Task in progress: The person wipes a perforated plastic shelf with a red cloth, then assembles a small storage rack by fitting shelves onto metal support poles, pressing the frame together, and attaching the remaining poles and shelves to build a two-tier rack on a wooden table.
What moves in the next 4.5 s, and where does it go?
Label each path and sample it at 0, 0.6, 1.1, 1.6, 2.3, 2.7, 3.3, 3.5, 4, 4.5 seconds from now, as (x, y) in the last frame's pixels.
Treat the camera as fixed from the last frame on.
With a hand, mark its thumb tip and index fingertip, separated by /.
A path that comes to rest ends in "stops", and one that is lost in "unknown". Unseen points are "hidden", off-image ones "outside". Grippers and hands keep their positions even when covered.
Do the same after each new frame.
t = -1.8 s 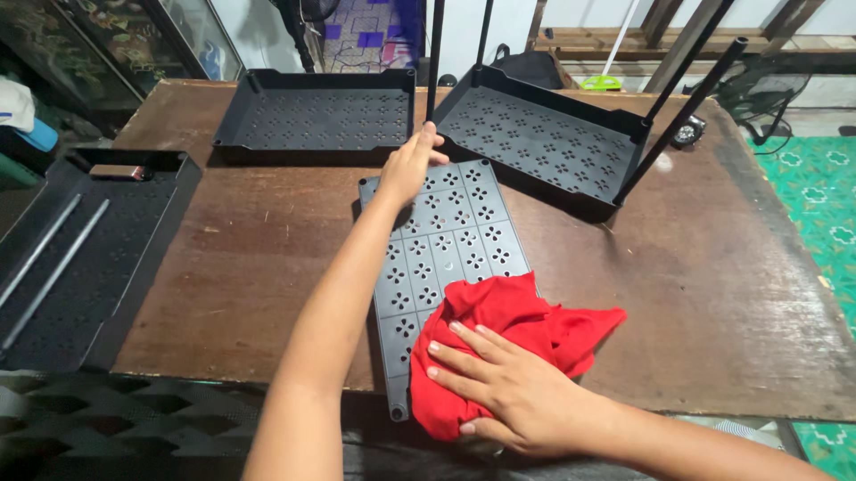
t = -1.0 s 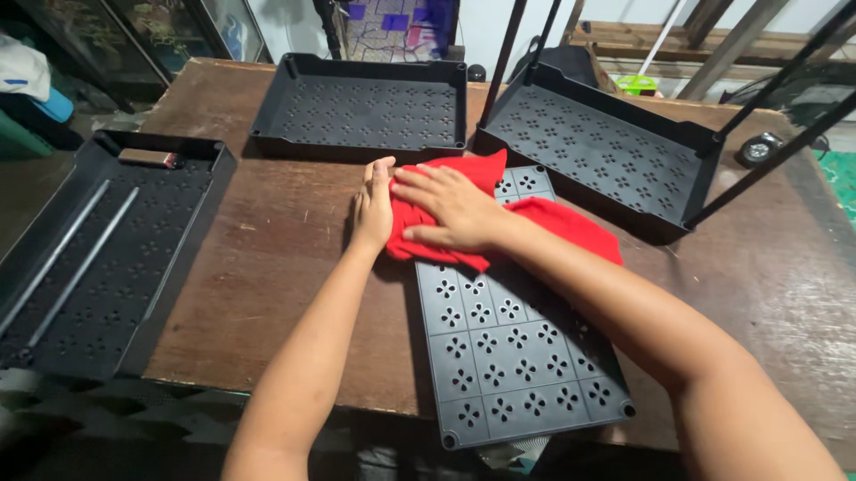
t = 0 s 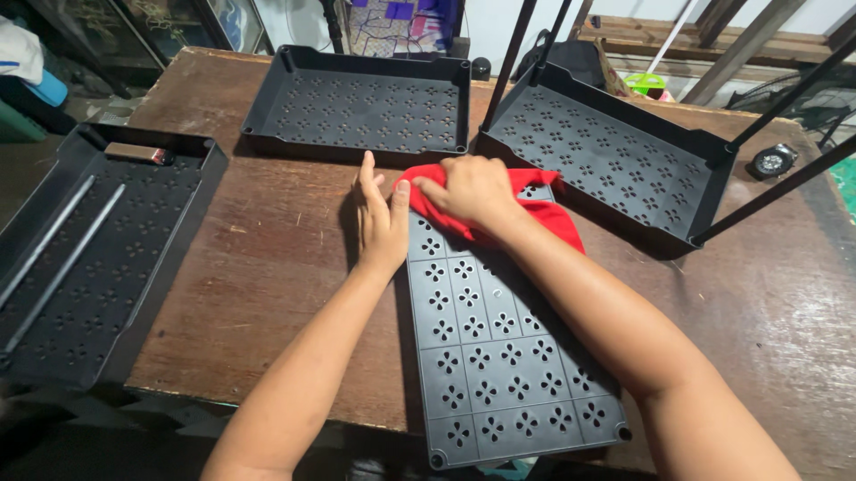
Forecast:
red cloth: (492, 207) (496, 205) (495, 207) (494, 210) (499, 206) (494, 212) (510, 205) (517, 214) (580, 336) (644, 444)
black perforated plastic shelf: (502, 318) (499, 316) (501, 317) (501, 318) (499, 317) (501, 320) (500, 310) (498, 310) (489, 308) (480, 308)
left hand: (404, 186)/(367, 155) (404, 187)/(371, 156) (403, 186)/(371, 157) (403, 187)/(373, 157) (403, 187)/(376, 158) (408, 188)/(381, 159) (424, 198)/(397, 172) (420, 194)/(410, 188) (415, 194)/(407, 192) (412, 195)/(403, 188)
right hand: (418, 184)/(451, 179) (426, 180)/(460, 179) (422, 184)/(453, 178) (415, 194)/(442, 180) (432, 178)/(467, 178) (417, 203)/(438, 180) (451, 183)/(481, 171) (481, 204)/(496, 173) (565, 334)/(554, 278) outside/(619, 445)

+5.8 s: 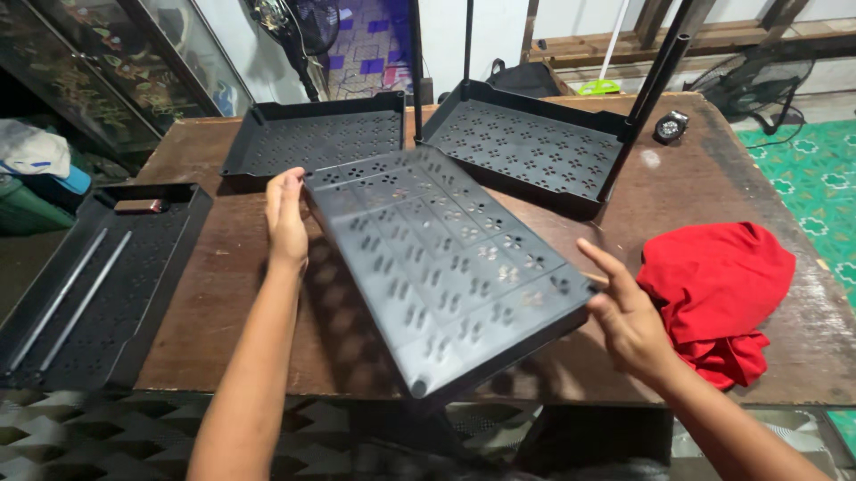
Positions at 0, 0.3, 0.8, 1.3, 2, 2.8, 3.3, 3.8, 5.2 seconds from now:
black perforated plastic shelf: (441, 261) (441, 201) (427, 227) (428, 244) (422, 253) (360, 262) (319, 268) (315, 275) (297, 227)
black perforated shelf with four poles: (522, 147) (522, 147) (522, 147) (522, 147) (522, 147) (518, 153) (513, 210) (516, 207) (648, 169)
left hand: (287, 181)/(302, 171) (246, 178)/(270, 146) (292, 205)/(315, 185) (310, 222)/(319, 201) (308, 238)/(311, 211) (245, 263)/(243, 240) (218, 290)/(215, 265) (448, 307)/(428, 252) (284, 209)/(277, 214)
right hand: (585, 297)/(572, 259) (603, 259)/(571, 272) (587, 273)/(558, 287) (561, 282)/(544, 310) (551, 292)/(540, 283) (579, 219)/(594, 186) (622, 262)/(605, 257) (599, 271)/(621, 222) (747, 254)/(730, 199)

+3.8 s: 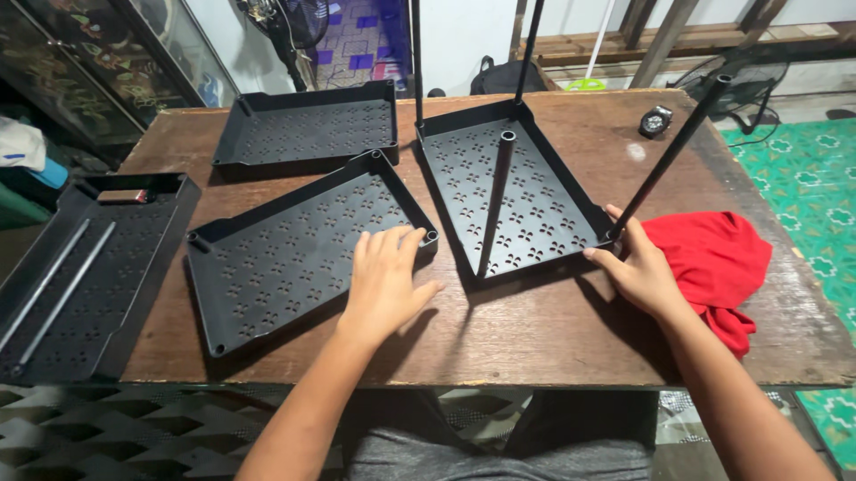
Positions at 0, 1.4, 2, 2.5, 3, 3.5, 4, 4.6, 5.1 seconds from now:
black perforated plastic shelf: (310, 254) (293, 206) (333, 207) (325, 213) (331, 211) (368, 211) (381, 208) (383, 212) (390, 206)
black perforated shelf with four poles: (508, 194) (636, 154) (610, 151) (601, 149) (606, 142) (608, 156) (613, 157) (610, 161) (614, 172)
left hand: (440, 286)/(422, 233) (281, 188)/(274, 193) (321, 198)/(326, 167) (304, 223)/(329, 207) (381, 289)/(323, 237) (407, 292)/(359, 239) (419, 293)/(366, 237) (422, 297)/(361, 241) (438, 336)/(397, 272)
right hand: (587, 254)/(609, 207) (724, 231)/(709, 176) (650, 243)/(647, 177) (622, 231)/(635, 172) (485, 245)/(485, 197) (493, 269)/(485, 238) (496, 273)/(485, 246) (497, 277)/(491, 250) (470, 350)/(464, 317)

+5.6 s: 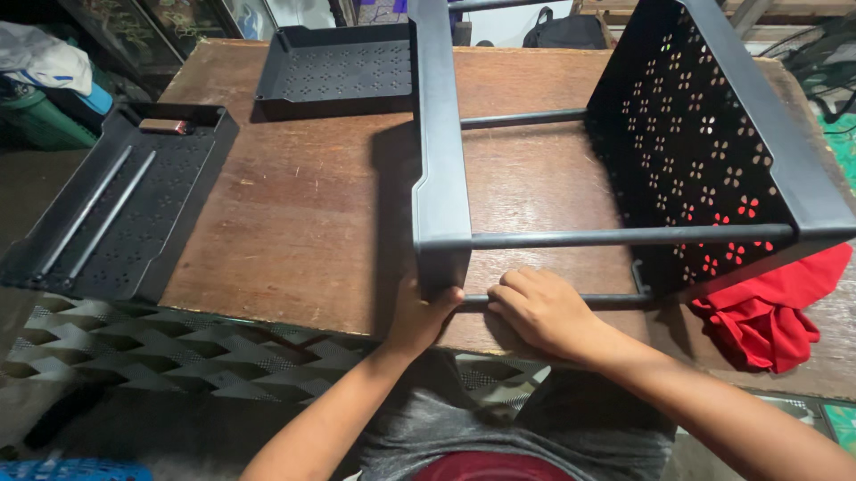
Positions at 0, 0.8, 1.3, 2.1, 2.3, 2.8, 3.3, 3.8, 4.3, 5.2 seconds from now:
black perforated plastic shelf: (437, 154) (436, 154) (438, 155) (441, 153) (438, 153) (440, 153) (462, 140) (465, 139) (463, 139) (441, 152)
black perforated shelf with four poles: (705, 144) (706, 148) (703, 143) (721, 138) (718, 135) (715, 133) (744, 142) (736, 135) (742, 135) (715, 157)
left hand: (463, 291)/(450, 274) (452, 290)/(454, 288) (454, 290)/(455, 285) (453, 294)/(457, 155) (444, 311)/(465, 165) (453, 316)/(476, 172) (514, 259)/(503, 238) (529, 255)/(515, 231) (520, 255)/(506, 237) (357, 126)/(394, 117)
right hand: (493, 312)/(493, 296) (491, 314)/(491, 298) (490, 314)/(490, 297) (532, 244)/(532, 200) (531, 244)/(528, 208) (533, 247)/(525, 212) (764, 244)/(814, 180) (736, 245)/(770, 209) (736, 239)/(770, 216) (787, 126)/(737, 115)

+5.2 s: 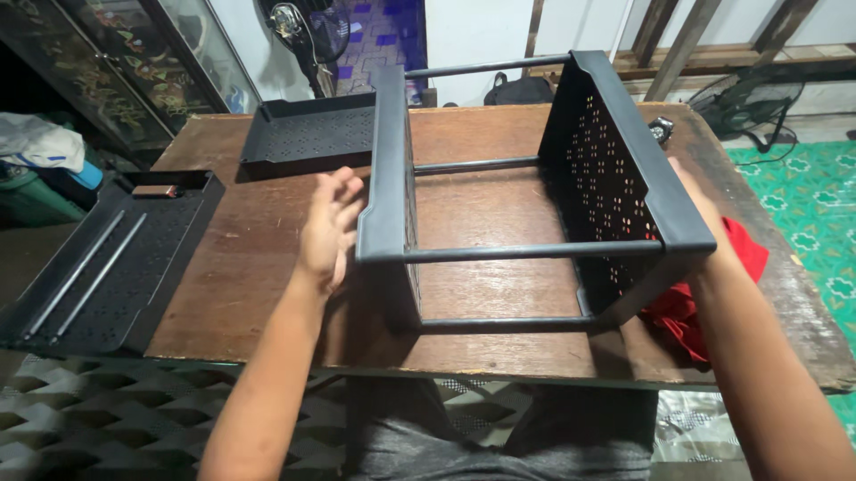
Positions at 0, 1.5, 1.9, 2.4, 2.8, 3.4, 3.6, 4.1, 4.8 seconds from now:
black perforated plastic shelf: (392, 198) (364, 165) (377, 186) (373, 191) (356, 185) (359, 182) (360, 174) stops
black perforated shelf with four poles: (615, 184) (618, 146) (589, 172) (588, 172) (562, 163) (556, 159) (558, 153) (559, 152) (550, 152)
left hand: (316, 181)/(352, 172) (338, 180)/(378, 179) (356, 196)/(395, 197) (321, 195)/(367, 167) (386, 277)/(381, 228) (385, 256)/(381, 235) (385, 253)/(383, 232) (396, 253)/(381, 245) (389, 247)/(373, 239)
right hand: (669, 155)/(635, 149) (623, 165)/(612, 149) (603, 212)/(600, 187) (696, 135)/(671, 123) (425, 259)/(420, 215) (409, 257)/(407, 237) (413, 254)/(401, 228) (425, 256)/(406, 226) (423, 256)/(413, 235)

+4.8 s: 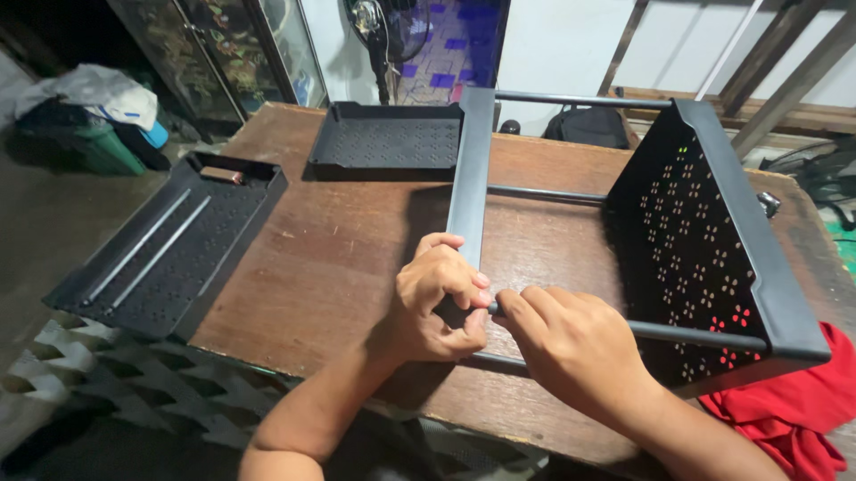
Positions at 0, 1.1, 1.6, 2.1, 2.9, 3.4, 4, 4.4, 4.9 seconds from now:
black perforated plastic shelf: (467, 220) (471, 219) (473, 211) (473, 213) (479, 215) (469, 225) (503, 220) (501, 214) (499, 203)
black perforated shelf with four poles: (700, 247) (713, 260) (711, 253) (708, 250) (710, 253) (719, 255) (749, 260) (743, 251) (736, 236)
left hand: (478, 307)/(468, 300) (458, 352)/(445, 281) (452, 333)/(455, 302) (449, 333)/(458, 300) (454, 336)/(462, 300) (421, 322)/(432, 277) (454, 379)/(512, 307) (498, 351)/(516, 298) (471, 305)/(506, 291)
right hand: (515, 325)/(509, 301) (493, 379)/(495, 352) (485, 373)/(482, 347) (485, 372)/(483, 349) (483, 371)/(490, 361) (530, 418)/(518, 380) (818, 417)/(776, 339) (767, 372)/(756, 334) (762, 366)/(743, 332)

